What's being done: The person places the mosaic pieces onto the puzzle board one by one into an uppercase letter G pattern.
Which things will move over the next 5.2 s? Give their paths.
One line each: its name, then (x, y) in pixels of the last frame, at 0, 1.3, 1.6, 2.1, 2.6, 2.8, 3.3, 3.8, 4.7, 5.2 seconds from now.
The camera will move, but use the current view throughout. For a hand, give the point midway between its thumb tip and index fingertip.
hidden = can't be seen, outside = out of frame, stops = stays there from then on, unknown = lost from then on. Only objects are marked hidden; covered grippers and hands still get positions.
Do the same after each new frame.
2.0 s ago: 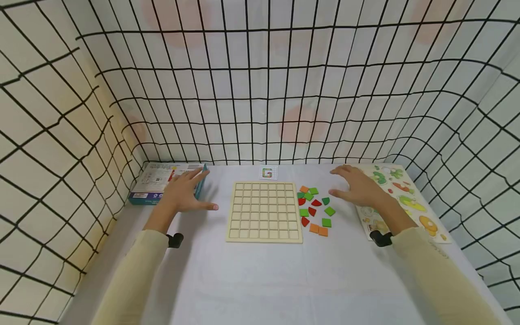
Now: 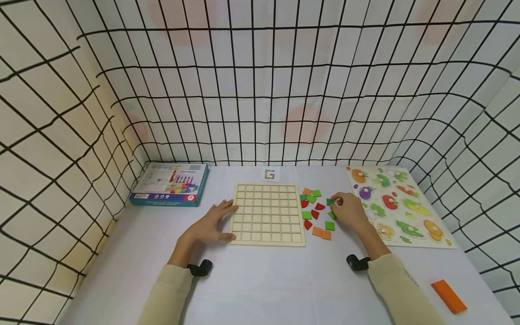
dark green quarter-circle tile: (329, 201) (316, 196) (297, 195) (273, 197) (254, 196) (251, 195) stops
right hand: (334, 203) (321, 196) (303, 196) (278, 197) (259, 196) (257, 195) (254, 195) (256, 193) (308, 189) (319, 191)

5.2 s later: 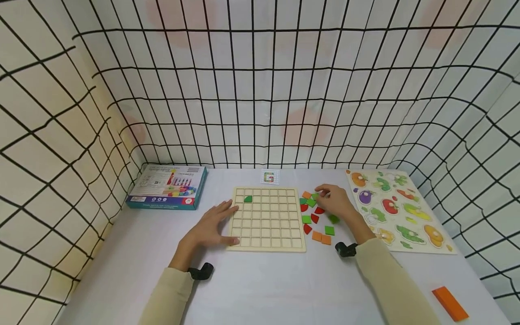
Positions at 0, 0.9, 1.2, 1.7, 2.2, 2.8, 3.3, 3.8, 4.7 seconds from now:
light green square tile: (315, 196) (317, 195) (314, 194) (299, 194) (282, 196) (263, 198) (259, 198) stops
right hand: (319, 194) (322, 196) (318, 195) (303, 194) (286, 196) (268, 198) (263, 198) (261, 199) (281, 195)

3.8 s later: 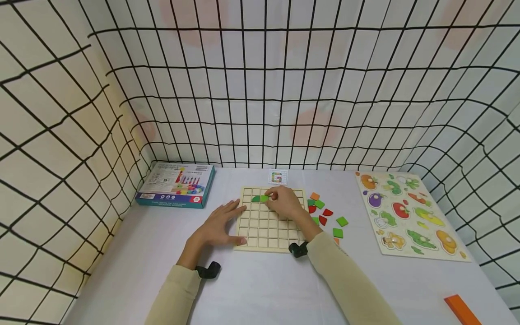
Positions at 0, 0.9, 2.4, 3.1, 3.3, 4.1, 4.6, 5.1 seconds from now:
orange square tile: (315, 196) (315, 196) (321, 195) (323, 194) (322, 195) (296, 197) (280, 197) (275, 199)
right hand: (268, 199) (289, 195) (326, 193) (329, 195) (327, 195) (300, 197) (284, 197) (279, 198)

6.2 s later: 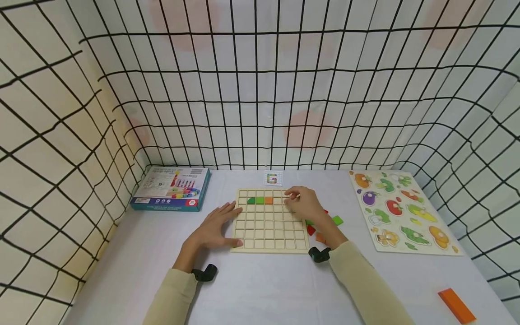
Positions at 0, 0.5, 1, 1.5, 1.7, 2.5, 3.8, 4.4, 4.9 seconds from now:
dark green quarter-circle tile: (309, 200) (309, 200) (309, 199) (310, 200) (311, 199) (306, 196) (278, 198) stops
right hand: (288, 197) (308, 196) (313, 200) (314, 199) (314, 199) (309, 197) (281, 198) stops

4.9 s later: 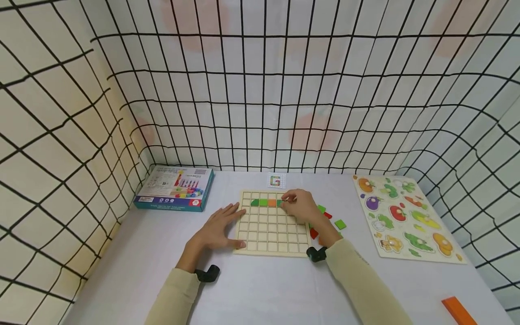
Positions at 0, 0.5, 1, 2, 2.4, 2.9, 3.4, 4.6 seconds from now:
light green square tile: hidden hidden (339, 223) (338, 222) (334, 215) (319, 211) (294, 209) (259, 209)
right hand: (284, 202) (305, 202) (328, 208) (342, 222) (338, 217) (321, 212) (298, 211) (262, 209)

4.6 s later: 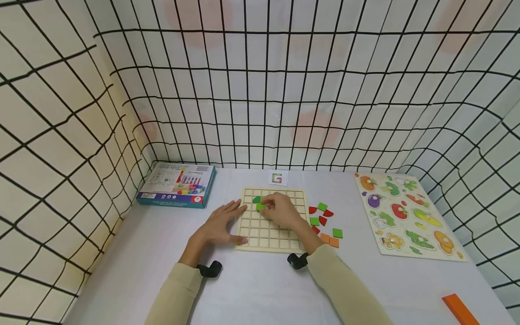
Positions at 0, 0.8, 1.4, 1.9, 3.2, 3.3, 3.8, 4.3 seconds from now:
orange square tile: (325, 238) (325, 238) (325, 238) (325, 238) (325, 238) (326, 239) (325, 235) (315, 222)
right hand: (263, 207) (259, 206) (264, 204) (289, 201) (328, 239) (329, 240) (330, 235) (321, 225)

